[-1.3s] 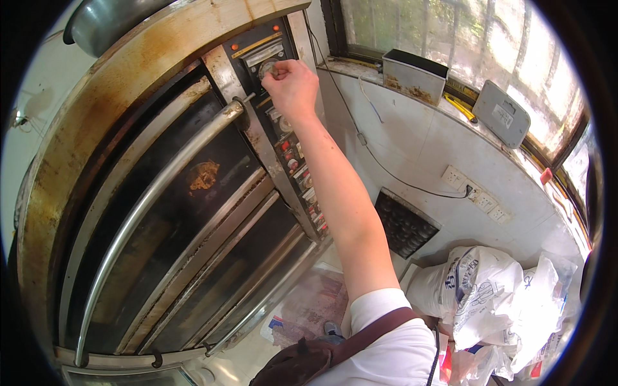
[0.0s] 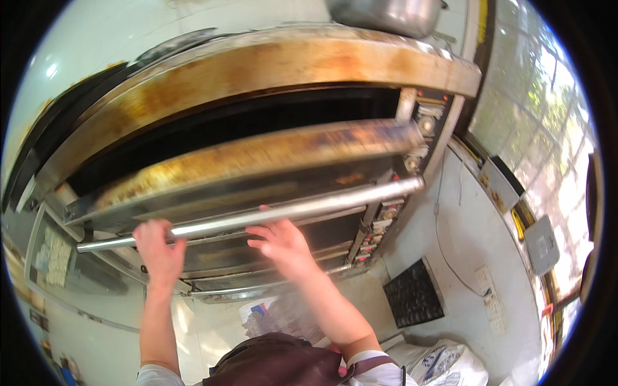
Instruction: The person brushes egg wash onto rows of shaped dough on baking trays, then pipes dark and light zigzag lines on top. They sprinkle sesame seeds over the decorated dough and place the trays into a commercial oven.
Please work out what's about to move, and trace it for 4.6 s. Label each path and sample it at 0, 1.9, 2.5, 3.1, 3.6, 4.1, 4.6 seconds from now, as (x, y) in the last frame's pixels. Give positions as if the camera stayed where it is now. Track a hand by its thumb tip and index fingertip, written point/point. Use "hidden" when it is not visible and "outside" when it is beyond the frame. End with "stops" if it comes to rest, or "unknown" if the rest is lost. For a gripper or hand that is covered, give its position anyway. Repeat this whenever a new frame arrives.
black baking tray of zigzag-piped dough: hidden (65, 250) (65, 250) (65, 250) (62, 264) (62, 274) (52, 277)
oven door with steel bar handle: (246, 188) hidden hidden hidden hidden hidden (408, 125)
left hand: (177, 238)/(168, 228) outside (77, 354)/(80, 356) (52, 289)/(53, 289) (60, 267)/(62, 265) stops
right hand: (264, 246)/(264, 209) (101, 343)/(105, 342) (62, 291)/(63, 294) (71, 279)/(72, 280) (59, 293)/(63, 290) (58, 304)/(62, 299) (49, 311)/(54, 310)

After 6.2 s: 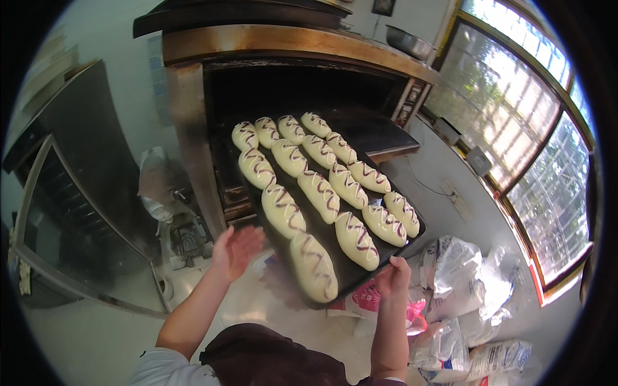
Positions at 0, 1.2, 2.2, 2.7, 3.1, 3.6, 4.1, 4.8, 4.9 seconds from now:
black baking tray of zigzag-piped dough: (323, 198) (308, 154) hidden hidden hidden hidden hidden hidden hidden
left hand: (231, 228)/(251, 229) (221, 375)/(228, 375) outside unknown
right hand: (391, 259)/(384, 241) (352, 202)/(349, 203) unknown

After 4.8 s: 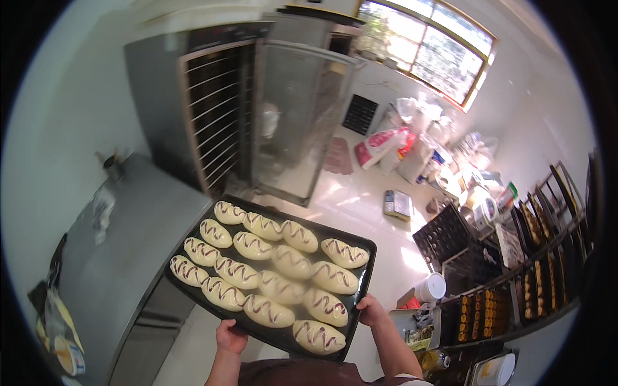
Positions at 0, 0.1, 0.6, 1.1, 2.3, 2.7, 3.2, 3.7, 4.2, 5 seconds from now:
black baking tray of zigzag-piped dough: (272, 275) (266, 279) (244, 282) (232, 284) (241, 305) (240, 303) (230, 288) (215, 263) (178, 217) (213, 315)
oven door with steel bar handle: (278, 84) (278, 84) (278, 84) (278, 84) (278, 84) (278, 84) (278, 84) (278, 84) (223, 326) (219, 327)
left hand: (232, 321)/(238, 305) (224, 316)/(232, 302) (218, 303)/(225, 289) (212, 302)/(217, 284) (204, 327)/(214, 311) (215, 332)/(213, 312) (223, 342)/(225, 334) (237, 358)/(239, 349) (241, 354)/(241, 345) (235, 363)/(232, 351)
right hand: (358, 308)/(343, 292) (354, 320)/(340, 301) (336, 357)/(336, 332) (330, 349)/(329, 324) (308, 317)/(300, 297) (298, 316)/(291, 296) (288, 303)/(294, 307) (269, 270)/(268, 268) (205, 225)/(202, 226) (242, 319)/(235, 310)

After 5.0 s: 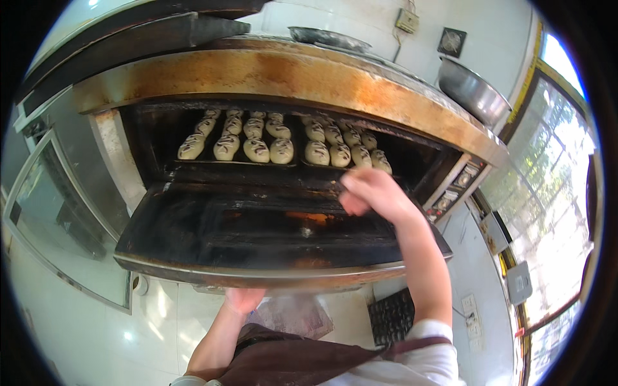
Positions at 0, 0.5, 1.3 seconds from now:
oven door with steel bar handle: (278, 232) (263, 147) (128, 191)
left hand: (239, 262)/(256, 253) (243, 136)/(252, 156) (102, 312)/(100, 311)
right hand: (351, 184)/(347, 188) (322, 306)/(306, 291) (90, 315)/(90, 317)

